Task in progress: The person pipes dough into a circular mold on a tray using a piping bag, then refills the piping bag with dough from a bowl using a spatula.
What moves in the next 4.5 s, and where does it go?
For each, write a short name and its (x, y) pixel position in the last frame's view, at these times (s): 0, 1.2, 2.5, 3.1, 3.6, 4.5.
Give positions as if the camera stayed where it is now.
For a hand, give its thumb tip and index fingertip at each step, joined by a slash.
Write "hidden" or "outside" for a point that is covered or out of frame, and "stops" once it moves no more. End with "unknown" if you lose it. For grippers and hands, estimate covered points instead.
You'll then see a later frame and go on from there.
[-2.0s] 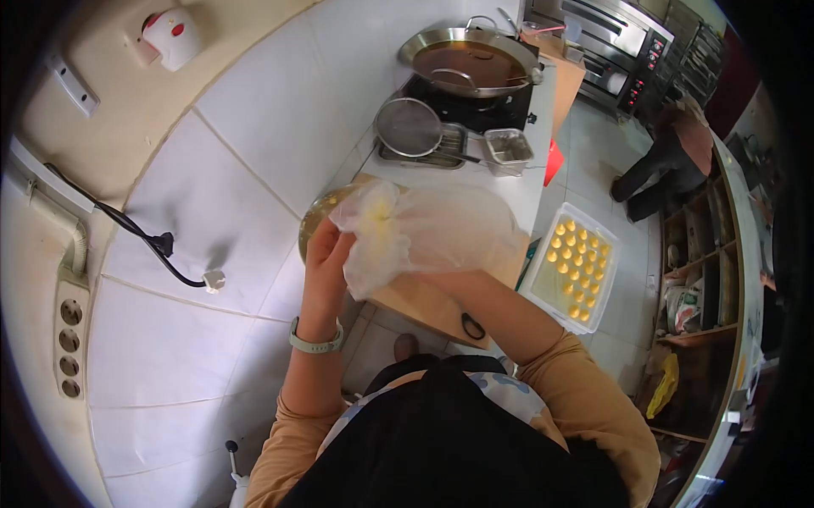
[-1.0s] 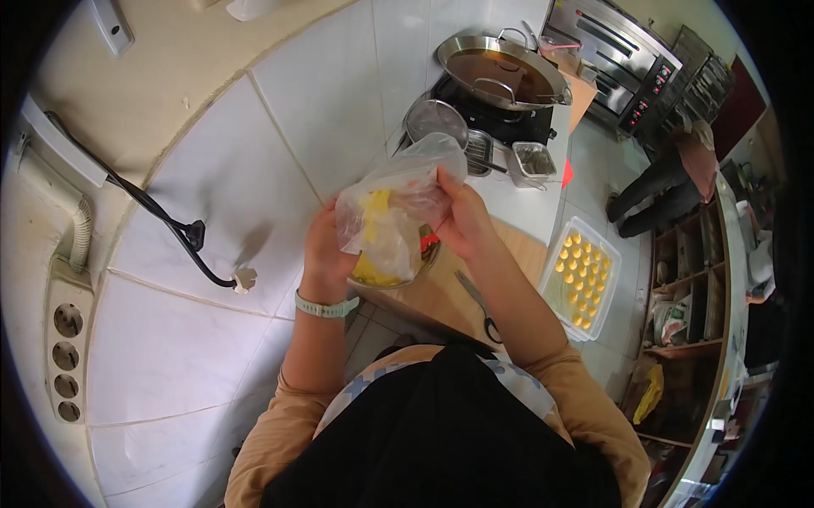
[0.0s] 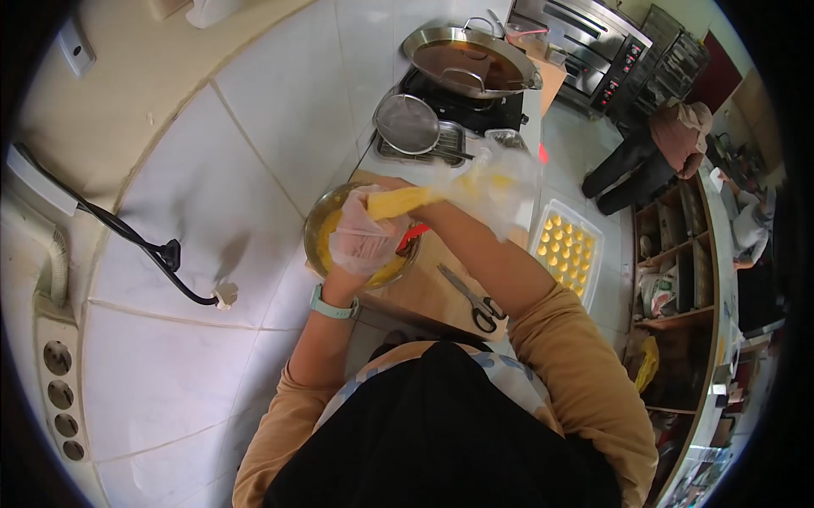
dough-stained plastic piping bag: (445, 193) (483, 134) (373, 201) (350, 202) (357, 211) (377, 213)
clear plastic piping bag: (365, 236) (431, 257) (424, 259) stops
left hand: (403, 221)/(389, 187) (450, 273)/(446, 265) (328, 207)/(339, 204) (313, 231)/(319, 209) (373, 221)/(373, 204) (393, 230)/(384, 182)
right hand: (374, 206)/(365, 188) (487, 142)/(472, 144) (397, 168)/(384, 184) (395, 155)/(369, 159) (381, 167)/(368, 194) (370, 196)/(365, 206)

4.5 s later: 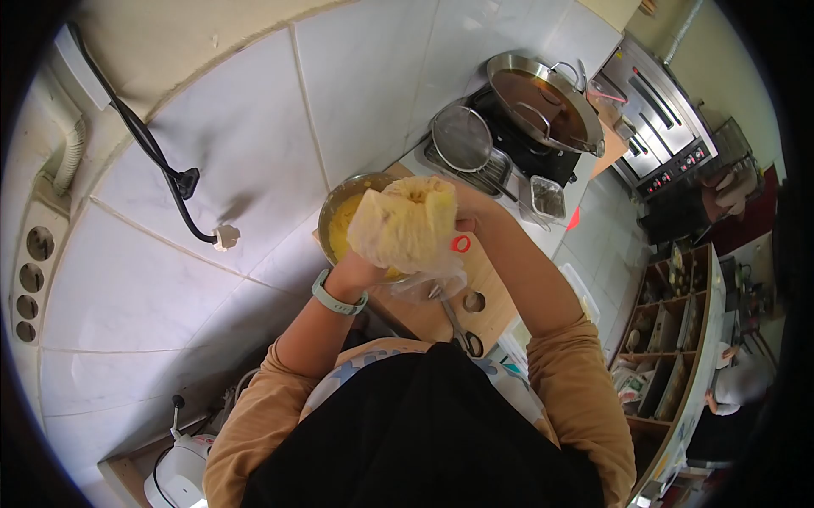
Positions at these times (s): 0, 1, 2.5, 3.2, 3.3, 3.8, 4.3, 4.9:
dough-stained plastic piping bag: (404, 221) (388, 228) (356, 195) (355, 203) (362, 205) (354, 207) (339, 218) (334, 221)
red spatula: (455, 244) (455, 244) (455, 244) (455, 244) (455, 244) (429, 247) (423, 251) (413, 245)
left hand: (414, 247)/(424, 196) (393, 257)/(403, 207) (376, 212)/(375, 184) (371, 203)/(361, 173) (374, 204)/(365, 173) (367, 199)/(367, 172) (349, 215)/(349, 192) (351, 212)/(351, 188)
right hand: (403, 200)/(394, 206) (410, 196)/(407, 204) (424, 238)/(432, 231) (389, 265)/(396, 264) (392, 269)/(398, 269) (443, 231)/(452, 230) (433, 237)/(444, 237) (431, 247)/(440, 264)

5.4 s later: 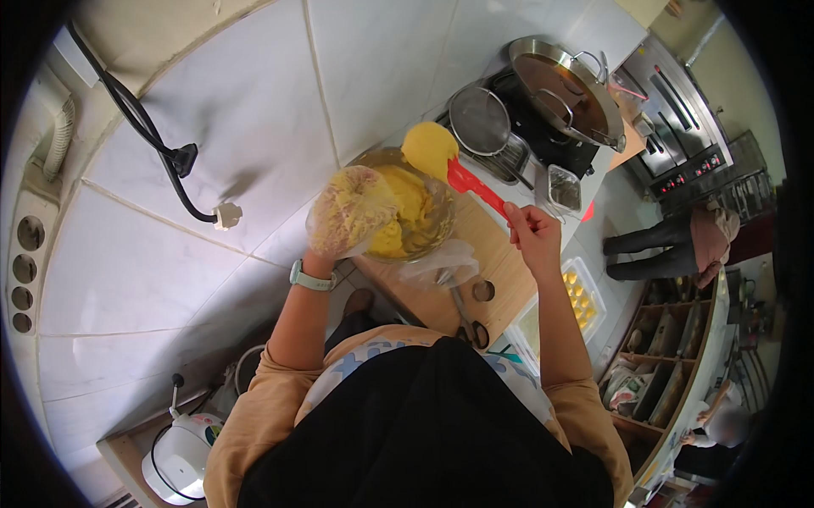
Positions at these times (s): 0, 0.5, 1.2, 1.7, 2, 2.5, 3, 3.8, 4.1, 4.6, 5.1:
dough-stained plastic piping bag: (352, 207) (364, 209) (371, 196) (361, 184) (350, 187) (334, 197) (354, 204) (353, 190) (347, 184) (348, 195) (351, 205)
red spatula: (476, 187) (464, 192) (398, 230) (450, 186) (432, 207) (431, 200) (440, 199) (431, 206) (436, 216) (422, 212) (454, 189)
left hand: (372, 206)/(367, 176) (411, 216)/(394, 176) (397, 194)/(380, 167) (396, 177)/(372, 153) (387, 181)/(364, 158) (371, 191)/(345, 162) (401, 203)/(378, 170) (376, 180)/(366, 163) (376, 176)/(360, 153) (385, 192)/(359, 163) (390, 205)/(363, 170)
right hand: (505, 207)/(506, 228) (505, 204)/(516, 202) (447, 279)/(450, 271) (470, 204)/(483, 207) (443, 207)/(460, 220) (456, 205)/(466, 228) (474, 202)/(490, 229) (477, 244)/(492, 245) (451, 209)/(466, 212) (440, 213)/(453, 238) (484, 200)/(499, 231)

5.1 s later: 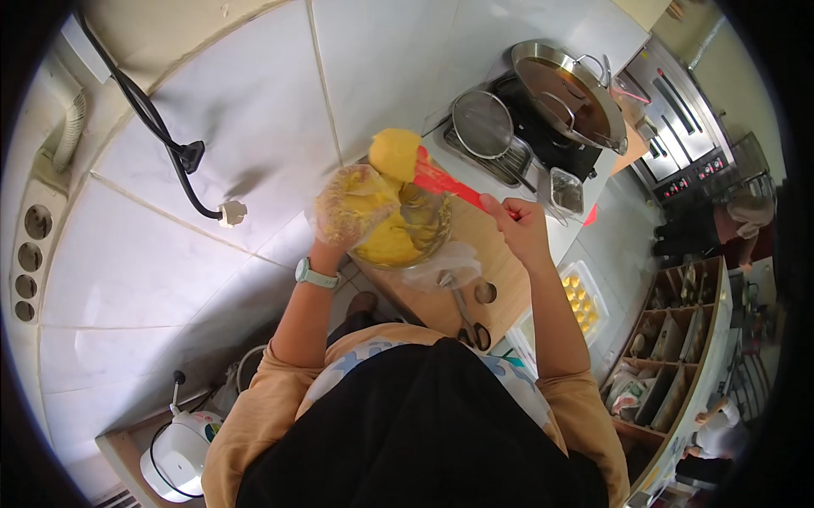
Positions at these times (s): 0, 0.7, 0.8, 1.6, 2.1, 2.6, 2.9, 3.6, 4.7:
dough-stained plastic piping bag: (354, 204) (375, 196) (371, 193) (355, 176) (339, 197) (367, 202) (381, 192) (359, 168) (371, 199)
red spatula: (454, 188) (411, 224) (408, 228) (421, 222) (442, 204) (456, 199) (425, 220) (438, 236) (450, 200)
left hand: (392, 205)/(366, 171) (404, 191)/(391, 168) (399, 188)/(387, 168) (391, 172)/(373, 143) (380, 200)/(353, 168) (411, 205)/(395, 170) (411, 193)/(396, 167) (363, 151)/(369, 139) (411, 201)/(389, 164)
right hand: (485, 200)/(500, 231) (438, 279)/(439, 265) (440, 279)/(445, 269) (433, 220)/(451, 241) (469, 214)/(480, 242) (483, 215)/(506, 232) (451, 271)/(454, 258) (453, 225)/(469, 229) (488, 217)/(488, 233)

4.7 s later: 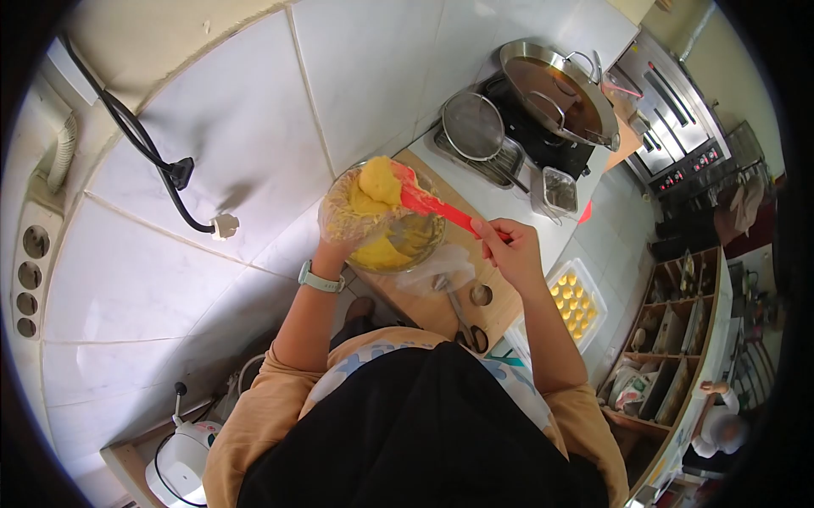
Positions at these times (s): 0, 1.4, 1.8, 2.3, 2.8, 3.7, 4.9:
dough-stained plastic piping bag: (360, 207) (384, 210) (402, 203) (404, 186) (407, 190) (391, 185) (394, 199)
red spatula: (436, 207) (448, 246) stops
left hand: (400, 208)/(377, 172) (402, 230)/(402, 189) (412, 224)/(416, 186) (389, 191)/(390, 164) (394, 166)/(399, 165) (382, 164)/(397, 155) (409, 111)/(399, 146)
right hand: (477, 222)/(478, 237) (438, 176)/(418, 184) (455, 150)/(450, 161) (474, 124)/(459, 134) (430, 185)/(430, 167) (375, 149)/(383, 133) (385, 187)/(382, 168)

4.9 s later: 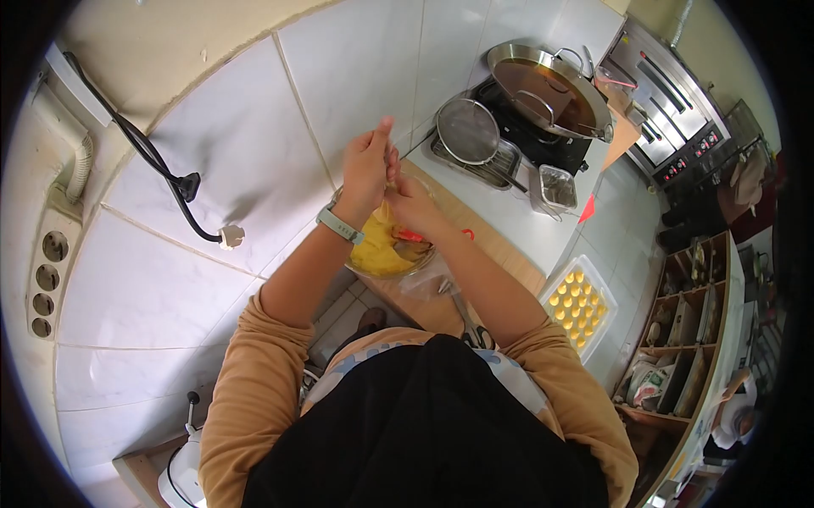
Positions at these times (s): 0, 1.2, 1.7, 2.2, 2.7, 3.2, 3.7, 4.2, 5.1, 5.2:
dough-stained plastic piping bag: (387, 203) (381, 229) (381, 233) (382, 221) (390, 206) (397, 194) (397, 200) (399, 203) (433, 185) (465, 181)
left hand: (394, 119)/(386, 152) (392, 136)/(386, 166) (394, 134)/(388, 164) (390, 121)/(374, 153) (438, 145)/(430, 161) (417, 219)/(402, 177) (413, 230)/(401, 183) (339, 252)/(323, 221) (400, 309)/(407, 304) (431, 307)/(437, 298)
right hand: (379, 192)/(376, 176) (369, 200)/(370, 192) (370, 200)/(371, 192) (384, 204)/(375, 183) (390, 200)/(379, 199) (405, 156)/(384, 171) (398, 155)/(397, 187) (412, 158)/(408, 187) (436, 146)/(435, 174) (495, 140)/(485, 164)

